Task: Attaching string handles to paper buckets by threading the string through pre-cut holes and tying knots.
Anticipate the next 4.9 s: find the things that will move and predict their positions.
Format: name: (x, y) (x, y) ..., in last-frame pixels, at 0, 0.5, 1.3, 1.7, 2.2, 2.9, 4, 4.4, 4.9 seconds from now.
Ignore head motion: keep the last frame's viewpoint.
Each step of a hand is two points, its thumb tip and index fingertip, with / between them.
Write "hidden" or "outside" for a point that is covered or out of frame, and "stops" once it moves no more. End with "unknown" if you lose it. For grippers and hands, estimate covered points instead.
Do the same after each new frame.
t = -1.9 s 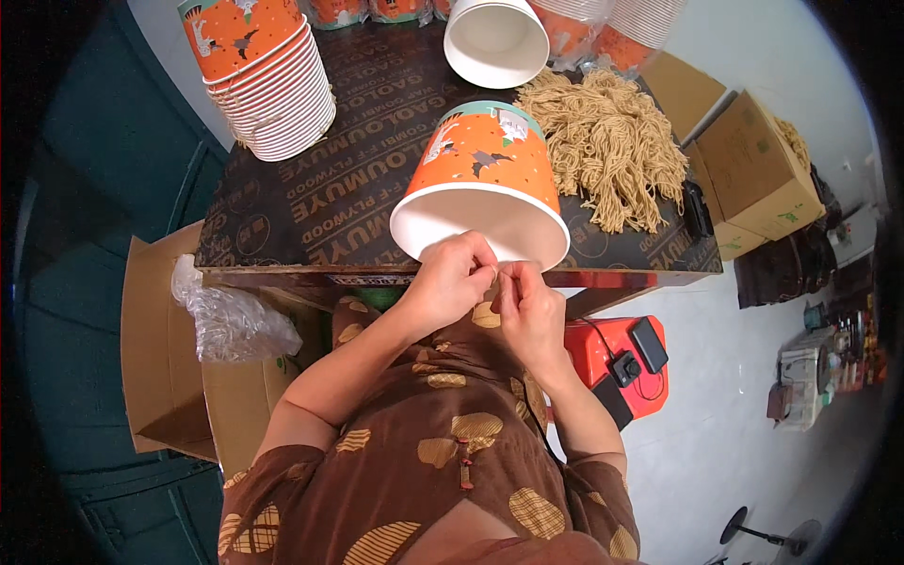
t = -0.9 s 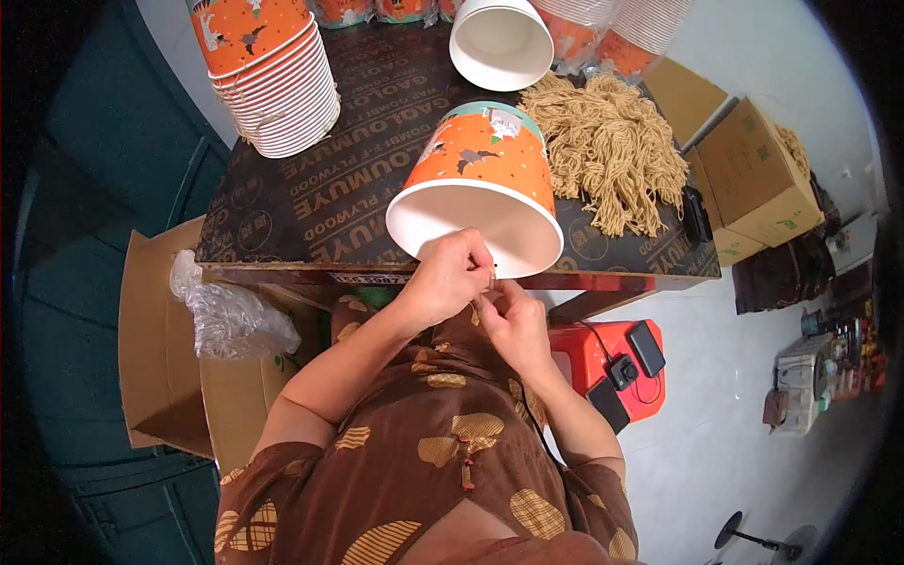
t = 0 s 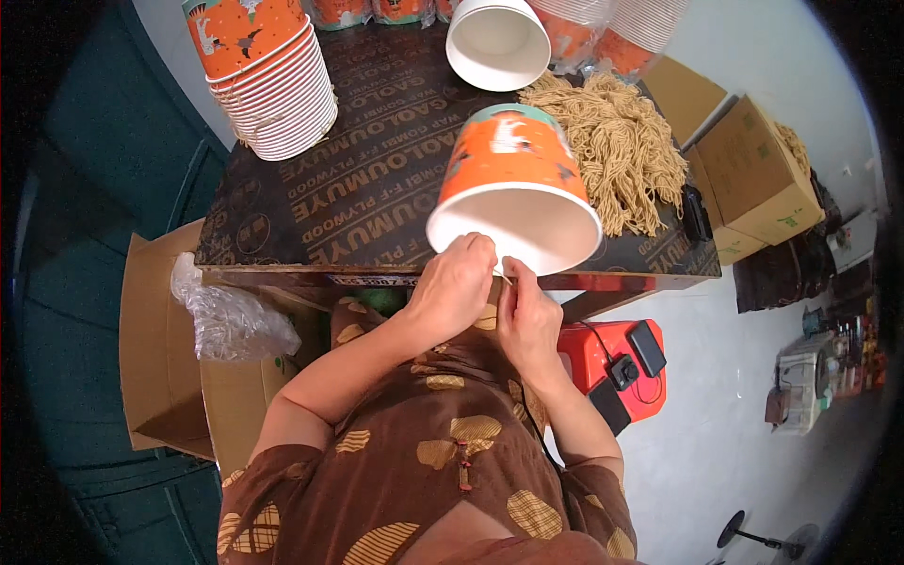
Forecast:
orange paper bucket: (513, 184) (522, 182) (470, 177) (464, 176) (460, 180) (463, 181) (461, 179) (463, 184) (474, 183)
piece of tan twine: (501, 277) (497, 281) (489, 287) (488, 267) (489, 263) (489, 268) (492, 269) (503, 277) (503, 278)
left hand: (485, 267)/(485, 260) (490, 279)/(489, 267) (477, 268)/(478, 263) (479, 265)/(477, 261) (477, 262)/(477, 260) (475, 264)/(477, 258) (466, 242)/(461, 242) (488, 263)/(486, 273) (491, 257)/(484, 267)
right hand: (507, 283)/(515, 259) (508, 287)/(509, 270) (488, 304)/(492, 301) (499, 278)/(506, 255) (495, 268)/(497, 241) (493, 267)/(492, 259) (506, 288)/(513, 287) (507, 282)/(517, 284) (507, 281)/(512, 277)

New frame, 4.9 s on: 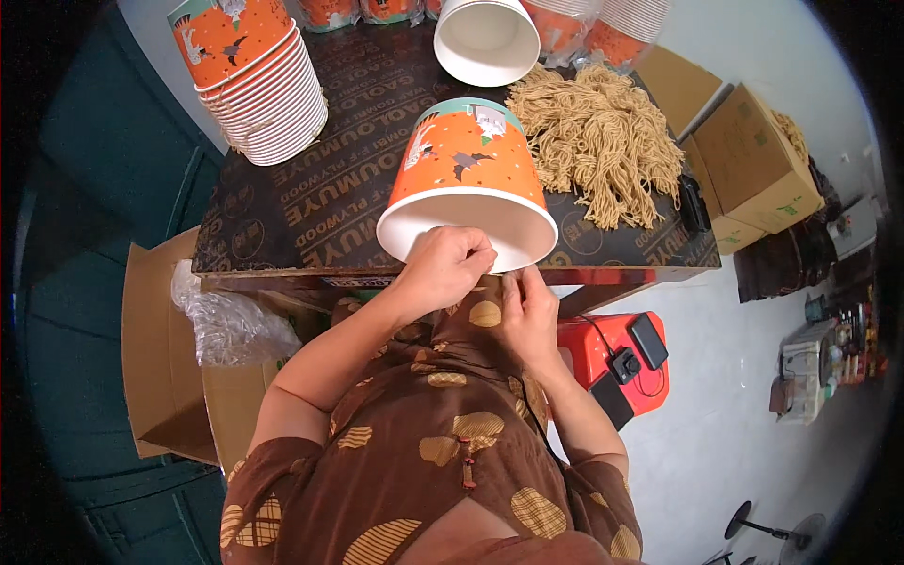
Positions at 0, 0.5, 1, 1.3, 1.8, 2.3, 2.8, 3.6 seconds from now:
left hand: (485, 254)/(478, 265) (493, 246)/(488, 261) (489, 252)/(493, 251) (475, 251)/(495, 242) (488, 262)/(498, 249) (483, 260)/(485, 255) (486, 259)/(483, 257) (485, 263)/(482, 262)
right hand: (503, 278)/(508, 273) (498, 283)/(490, 288) (524, 284)/(516, 292) (511, 287)/(515, 275) (524, 286)/(529, 280) (503, 294)/(509, 280) (500, 283)/(506, 275) (502, 268)/(511, 264)

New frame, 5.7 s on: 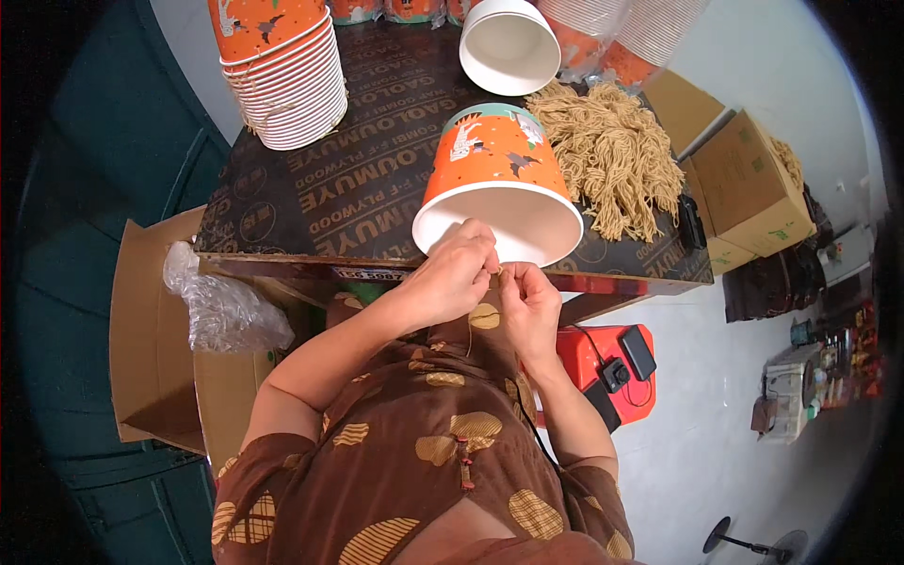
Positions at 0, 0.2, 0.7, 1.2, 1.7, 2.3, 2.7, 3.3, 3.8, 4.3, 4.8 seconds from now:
orange paper bucket: (497, 181) (497, 181) (499, 182) (486, 179) (474, 177) (484, 178) (481, 177) (448, 202) (468, 200) (471, 206) (485, 201)
piece of tan twine: (499, 273) (497, 273) (497, 274) (501, 276) (502, 285) (501, 289) (494, 270) (531, 254) (535, 280) (516, 259) (497, 254)
left hand: (479, 267)/(486, 265) (479, 267)/(487, 264) (483, 271)/(489, 265) (484, 253)/(482, 255) (474, 261)/(477, 244) (470, 264)/(479, 243) (479, 272)/(477, 260) (373, 228)/(357, 236) (397, 244)/(400, 238) (416, 240)/(441, 256) (442, 252)/(470, 256)
right hand: (504, 273)/(502, 273) (503, 273)/(500, 274) (501, 271)/(498, 274) (509, 286)/(511, 281) (515, 307)/(515, 297) (511, 303)/(511, 302) (501, 270)/(491, 297) (530, 257)/(537, 254) (483, 316)/(481, 321) (497, 307)/(488, 316) (470, 348)/(479, 337)

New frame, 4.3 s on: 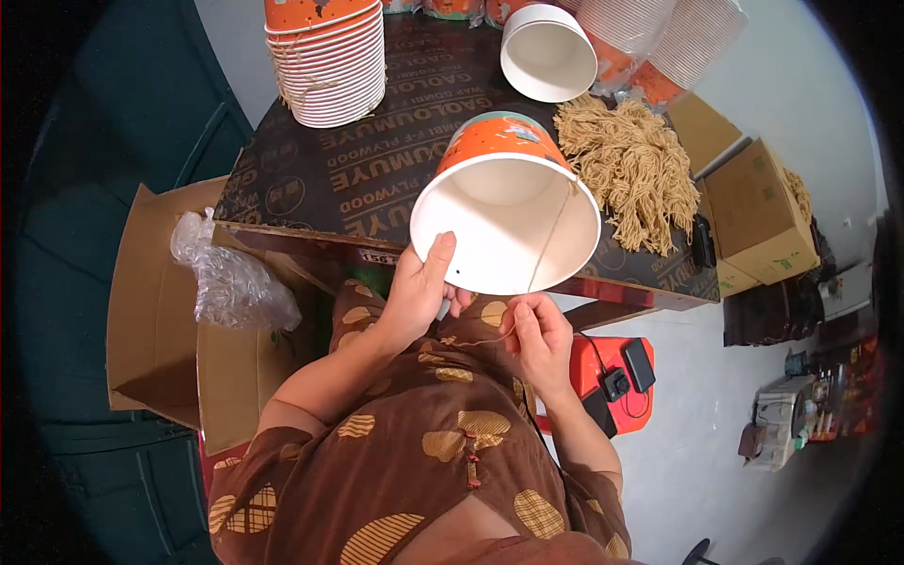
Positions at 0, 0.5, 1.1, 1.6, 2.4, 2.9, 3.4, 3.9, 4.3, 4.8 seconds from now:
orange paper bucket: (504, 202) (517, 198) (487, 163) (514, 197) (521, 206) (444, 294) (386, 346) (397, 344) (406, 346) (406, 349)
piece of tan twine: (541, 257) (520, 252) (503, 238) (527, 237) (543, 211) (547, 275) (516, 279) (554, 281) (481, 316) (473, 318)
left hand: (448, 229)/(469, 248) (471, 243)/(496, 250) (450, 213)/(477, 216) (465, 244)/(494, 264) (467, 305)/(473, 287) (439, 361)/(456, 347) (394, 286)/(399, 277) (431, 284)/(422, 280) (441, 289)/(430, 283) (441, 297)/(432, 290)
right hand: (519, 302)/(509, 311) (486, 342)/(494, 331) (478, 329)/(475, 324) (509, 295)/(499, 302) (546, 268)/(529, 302) (658, 278)/(651, 260) (642, 272)/(649, 244) (560, 295)/(579, 246) (492, 332)/(506, 273) (483, 334)/(497, 276)

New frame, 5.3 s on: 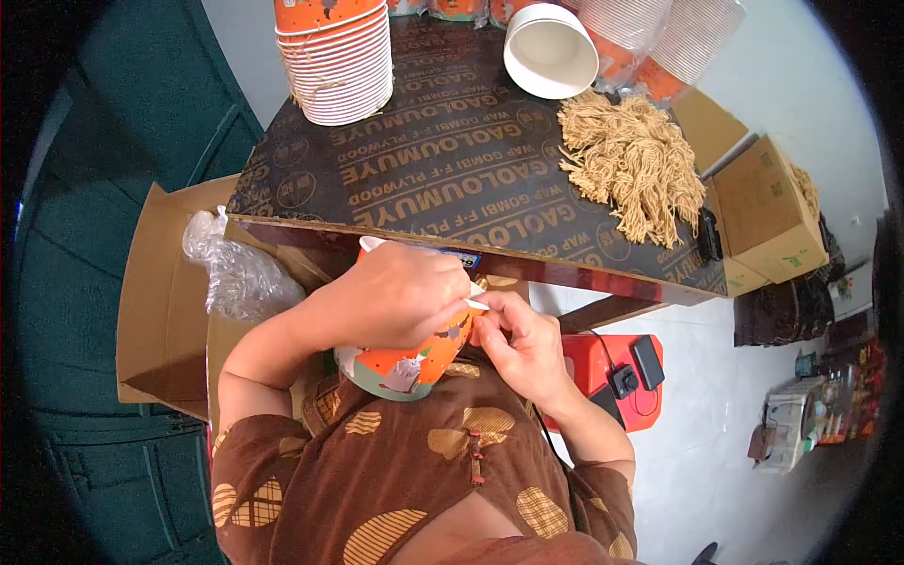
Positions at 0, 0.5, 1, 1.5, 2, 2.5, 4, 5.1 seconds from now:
orange paper bucket: (405, 346) (477, 207) (489, 178) (476, 170) (508, 168) (514, 171) stops
piece of tan twine: (473, 309) (504, 300) (496, 101) (516, 251) (532, 256) (513, 210) (531, 227) (508, 232)
left hand: (453, 310)/(449, 298) (460, 352)/(481, 335) (487, 276)/(493, 268) (498, 251)/(499, 243) (508, 233)/(514, 228) (509, 235)/(511, 227) (518, 244)/(513, 252) (523, 254)/(518, 255)
right hand: (482, 323)/(477, 301) (514, 317)/(518, 305) (512, 279)/(513, 268) (525, 267)/(524, 251) (558, 292)/(558, 284) (525, 291)/(534, 249) (545, 277)/(547, 273) (510, 289)/(502, 276)

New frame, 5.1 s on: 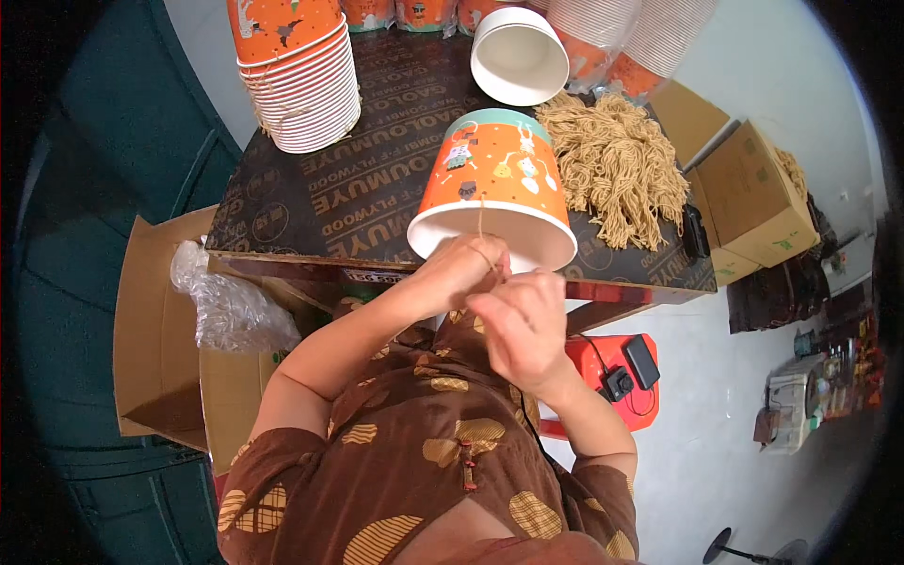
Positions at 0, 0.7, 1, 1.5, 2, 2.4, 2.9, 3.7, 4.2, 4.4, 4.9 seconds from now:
orange paper bucket: (493, 191) (484, 183) (484, 183) (483, 182) (483, 182) (487, 183) (493, 186) (487, 183) (476, 181) stops
left hand: (502, 271)/(497, 272) (496, 265)/(493, 265) (496, 266)/(491, 266) (494, 263)/(491, 263) (491, 267)/(491, 264) (494, 261)/(502, 246) (490, 276)/(491, 263) (489, 274)/(493, 268) (482, 255)/(479, 252) stops
right hand: (487, 312)/(476, 302) (511, 278)/(514, 253) (510, 272)/(512, 264) (502, 282)/(506, 277) (504, 283)/(504, 273) (509, 275)/(511, 264) (506, 275)/(509, 266) (507, 273)/(504, 267) (497, 284)/(502, 278) (496, 289)/(503, 283) (504, 296)/(508, 287)

